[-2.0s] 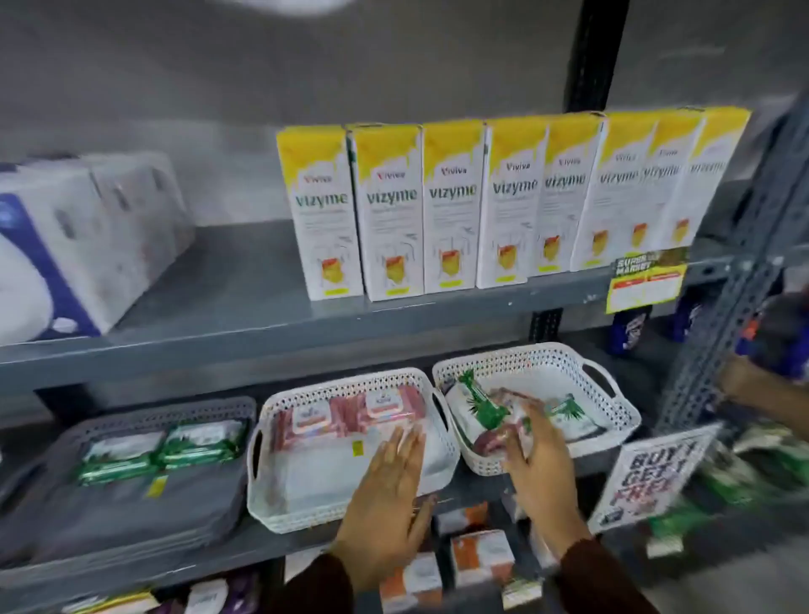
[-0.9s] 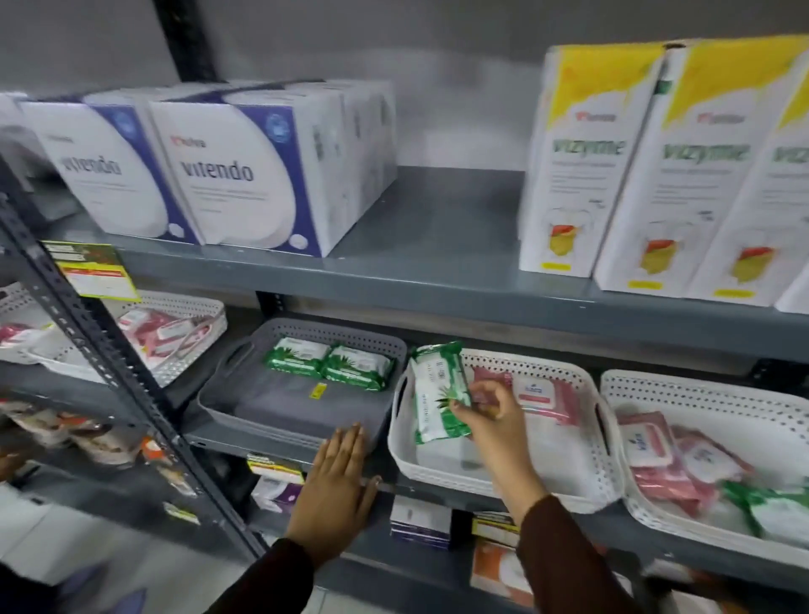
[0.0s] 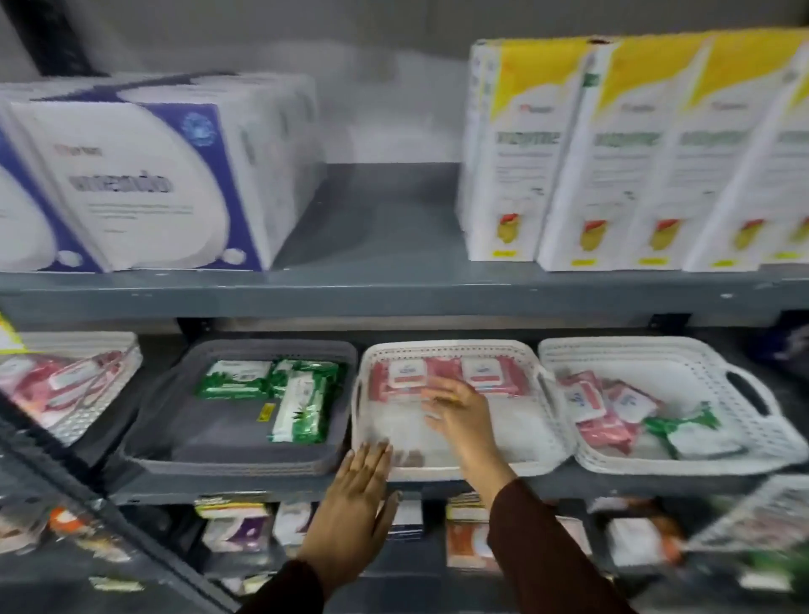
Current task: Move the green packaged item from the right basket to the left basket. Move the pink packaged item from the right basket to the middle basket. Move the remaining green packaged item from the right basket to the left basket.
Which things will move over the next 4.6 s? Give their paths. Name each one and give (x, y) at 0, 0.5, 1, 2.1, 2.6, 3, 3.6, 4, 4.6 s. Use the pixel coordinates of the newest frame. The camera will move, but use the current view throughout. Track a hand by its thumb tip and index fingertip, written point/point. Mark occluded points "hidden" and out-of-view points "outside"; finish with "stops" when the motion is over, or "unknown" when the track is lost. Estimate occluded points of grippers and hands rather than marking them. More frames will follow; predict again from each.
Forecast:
pink Kara wipes pack: (584, 401) (592, 403) (567, 363) (502, 411) stops
pink Kara wipes pack: (631, 404) (631, 404) (631, 404) (608, 419) (467, 370) (418, 402) (422, 415) stops
green wipes pack: (694, 436) (694, 436) (694, 436) (694, 436) (694, 436) (694, 436) (663, 433) (607, 422) (340, 377)
left hand: (398, 495)/(391, 450) (550, 497)/(532, 456) (502, 480)/(487, 446) (460, 482)/(447, 445) (433, 486)/(422, 441) (436, 488)/(420, 443) (557, 500)/(528, 447) (500, 506)/(488, 458) (251, 485)/(238, 465)
right hand: (426, 410)/(422, 388) (601, 408)/(621, 420) (580, 383)/(582, 390) (607, 406)/(649, 405) (468, 402)/(478, 368) (429, 418)/(425, 394) (638, 424)/(667, 426) (627, 451)/(625, 413) (349, 415)/(345, 374)

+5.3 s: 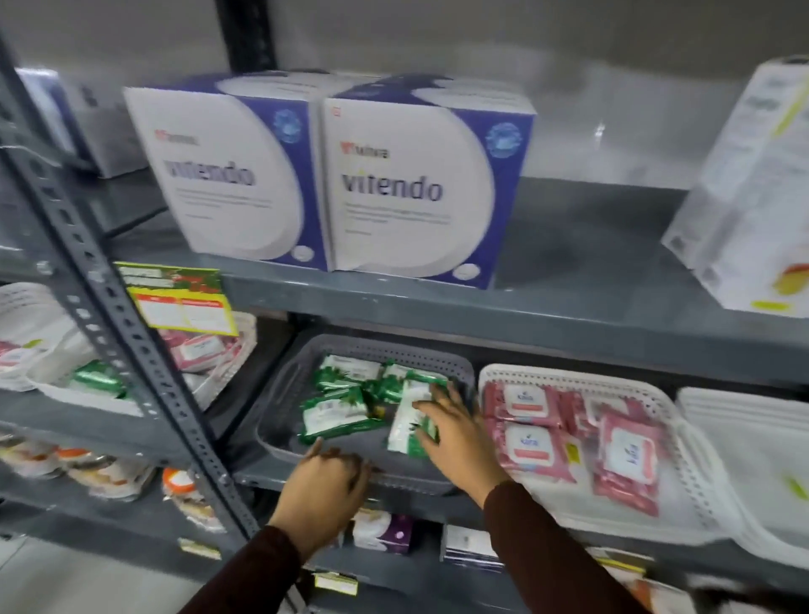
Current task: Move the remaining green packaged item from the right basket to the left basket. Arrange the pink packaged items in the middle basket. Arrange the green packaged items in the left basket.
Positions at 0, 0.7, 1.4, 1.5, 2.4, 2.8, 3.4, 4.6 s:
green wipes pack: (412, 419) (412, 419) (412, 419) (412, 419) (427, 421) (419, 439) (414, 427) (411, 425)
pink Kara wipes pack: (531, 449) (537, 448) (538, 453) (537, 452) (549, 453) stops
left hand: (368, 460)/(355, 485) (554, 475)/(552, 456) (549, 459)/(553, 441) (543, 457)/(552, 441) (406, 410)/(437, 419) (377, 394)/(401, 407) (349, 427)/(352, 408) (364, 401)/(339, 365)
right hand: (421, 430)/(414, 404) (627, 441)/(657, 425) (622, 478)/(633, 456) (621, 472)/(633, 452) (461, 393)/(447, 379) (445, 450)/(434, 417) (432, 445)/(408, 405) (423, 440)/(394, 406)

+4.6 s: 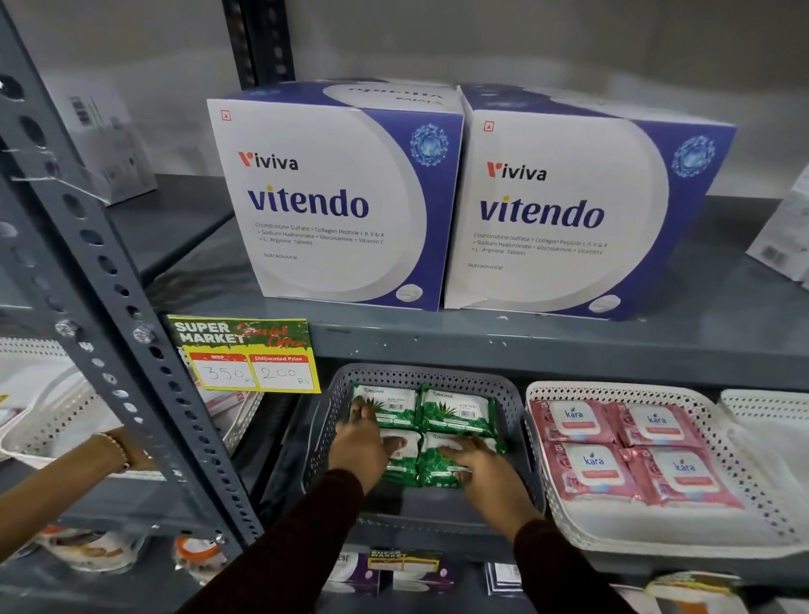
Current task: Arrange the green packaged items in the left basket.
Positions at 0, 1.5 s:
pink Kara wipes pack: (683, 475) (660, 474)
left hand: (404, 439)/(368, 401) (595, 478)/(580, 436)
right hand: (476, 476)/(437, 441) (655, 483)/(645, 439)

